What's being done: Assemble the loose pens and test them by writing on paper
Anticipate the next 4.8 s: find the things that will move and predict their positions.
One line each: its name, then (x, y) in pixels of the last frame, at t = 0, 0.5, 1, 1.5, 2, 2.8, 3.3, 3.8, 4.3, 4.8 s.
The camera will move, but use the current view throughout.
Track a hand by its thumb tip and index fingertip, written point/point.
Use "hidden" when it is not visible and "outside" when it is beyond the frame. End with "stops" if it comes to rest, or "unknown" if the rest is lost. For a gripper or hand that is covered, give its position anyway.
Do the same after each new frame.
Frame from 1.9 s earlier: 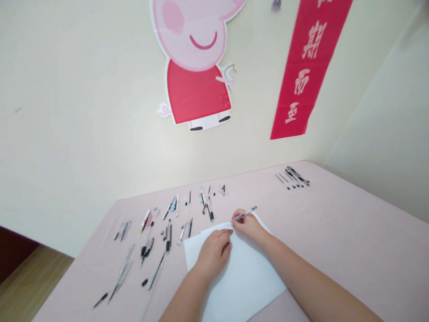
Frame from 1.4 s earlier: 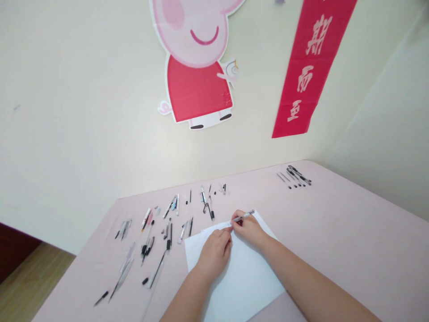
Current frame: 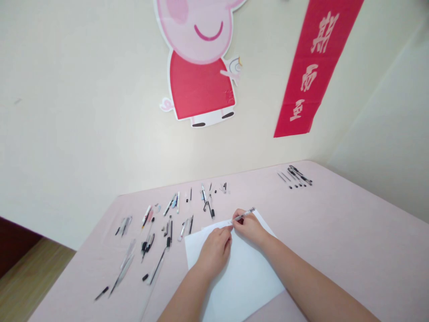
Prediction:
clear grey pen: (245, 215) (246, 214) (248, 214) (224, 217) (219, 226) (231, 216) (229, 212) (280, 185) (279, 179) (279, 179)
left hand: (229, 240)/(235, 239) (230, 240)/(236, 241) (226, 235)/(231, 234) (218, 224)/(216, 214) (214, 221)/(208, 208) (227, 229)/(223, 222) (234, 240)/(235, 234) (235, 245)/(239, 237) stops
right hand: (236, 221)/(235, 223) (237, 220)/(235, 222) (237, 215)/(232, 213) (227, 232)/(236, 238) (228, 244)/(237, 245) (241, 209)/(234, 202) (225, 220)/(222, 213) (281, 191)/(279, 185) (289, 186)/(286, 182) (287, 188)/(286, 187)

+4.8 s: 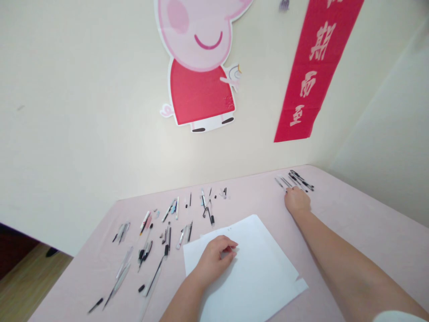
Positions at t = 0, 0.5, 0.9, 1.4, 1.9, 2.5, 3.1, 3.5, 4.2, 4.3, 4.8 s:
clear pen barrel with black grip: (210, 213) (210, 213) (210, 213) (211, 211) (214, 214) (210, 229) (198, 228) (197, 228) (197, 224) stops
thin black ink refill: hidden hidden (210, 215) (210, 215) (210, 215) (210, 215) (210, 215) (210, 214) (223, 212) (226, 213) (233, 220)
left hand: (233, 255)/(239, 249) (233, 254)/(239, 248) (233, 254)/(240, 250) (228, 254)/(234, 256) (230, 244)/(231, 246) (213, 227)/(215, 227) (199, 225)/(200, 226) (199, 224)/(199, 226) (198, 224)/(198, 222) stops
right hand: (289, 194)/(288, 193) (282, 189)/(280, 187) (233, 208)/(230, 206) (212, 216)/(216, 215) (216, 217)/(219, 217) (222, 239)/(225, 241) (219, 222)/(218, 223) (212, 224)/(215, 222) (238, 219)/(237, 221) (242, 219)/(241, 221) (253, 224)/(249, 225)

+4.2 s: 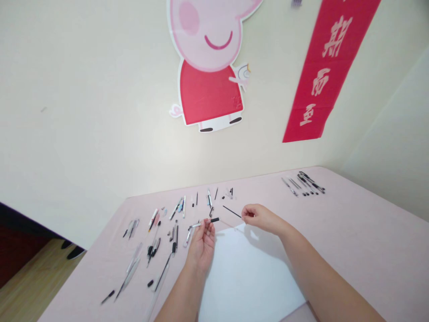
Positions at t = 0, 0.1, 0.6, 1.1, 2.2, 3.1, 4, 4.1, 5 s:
clear pen barrel with black grip: (204, 223) (205, 223) (204, 222) (206, 222) (215, 224) (208, 225) stops
thin black ink refill: (233, 212) (236, 213) (243, 220) (245, 221) (231, 222) hidden hidden hidden hidden
small pen tip cone: hidden hidden hidden hidden hidden (212, 205) (218, 211) (223, 213) (230, 220)
left hand: (205, 223)/(205, 221) (205, 222)/(205, 221) (203, 223)/(204, 221) (205, 223)/(206, 221) (214, 225)/(214, 221) (208, 225)/(207, 222) stops
right hand: (245, 219)/(244, 221) (249, 220)/(248, 222) (261, 225)/(257, 226) (262, 225)/(258, 226) (237, 221)/(238, 223) (216, 208)/(212, 207) (220, 214)/(219, 215) (225, 214)/(223, 214) (232, 222)/(231, 221)

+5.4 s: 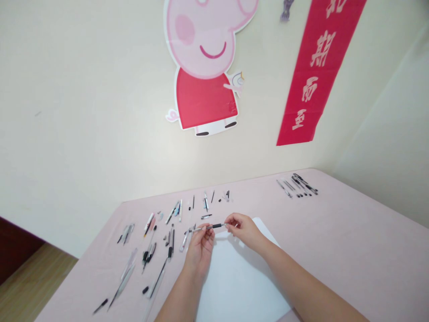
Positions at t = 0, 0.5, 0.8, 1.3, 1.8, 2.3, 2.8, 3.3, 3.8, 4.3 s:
right hand: (226, 226)/(226, 225) (227, 225)/(226, 224) (227, 226)/(225, 225) (226, 226)/(226, 225) (226, 223)/(230, 231) (227, 224)/(230, 230) (228, 221)/(230, 232) (227, 224)/(230, 232) (228, 224)/(231, 234) (226, 229)/(223, 227)

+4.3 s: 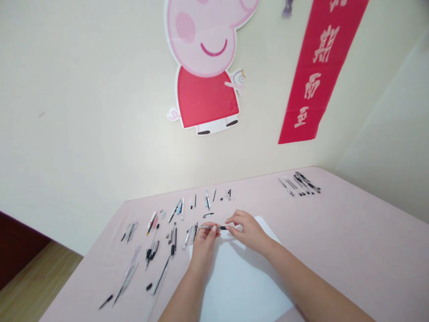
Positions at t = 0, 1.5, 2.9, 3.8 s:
clear pen barrel with black grip: (215, 227) (243, 225) stops
left hand: (216, 227)/(214, 226) (224, 242)/(229, 241) stops
right hand: (228, 227)/(225, 225) (233, 233)/(231, 234) stops

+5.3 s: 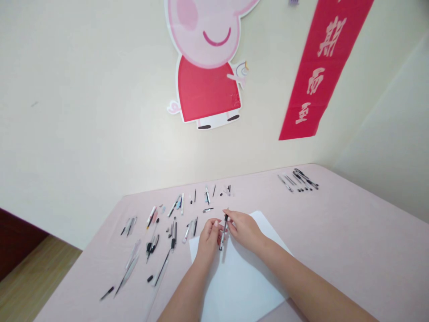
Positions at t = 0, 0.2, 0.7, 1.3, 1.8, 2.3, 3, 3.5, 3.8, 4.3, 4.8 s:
clear pen barrel with black grip: (224, 231) (221, 232) (207, 222) (208, 221) (216, 223) (220, 223) (219, 223) (220, 222) (220, 224) (219, 222) (211, 221)
clear pen cap with black clip: (208, 209) (208, 209) (208, 209) (213, 211) (227, 207) (231, 200) (226, 206) (225, 208) (224, 209) (223, 207) (207, 202)
left hand: (218, 221)/(221, 222) (222, 223)/(222, 223) (206, 218)/(203, 213) (208, 219)/(204, 211) (218, 223)/(217, 215) (220, 226)/(222, 217) (220, 226)/(224, 217) (220, 226)/(221, 221) (220, 228)/(221, 223) (220, 225)/(220, 221) (212, 220)/(211, 218)
right hand: (230, 223)/(222, 211) (228, 223)/(219, 211) (220, 214)/(215, 212) (214, 213)/(210, 211) (230, 210)/(225, 204) (232, 200)/(235, 198) (227, 206)/(227, 201) (227, 205)/(226, 205) (226, 207)/(226, 205) (225, 207)/(222, 201) (218, 229)/(217, 234)

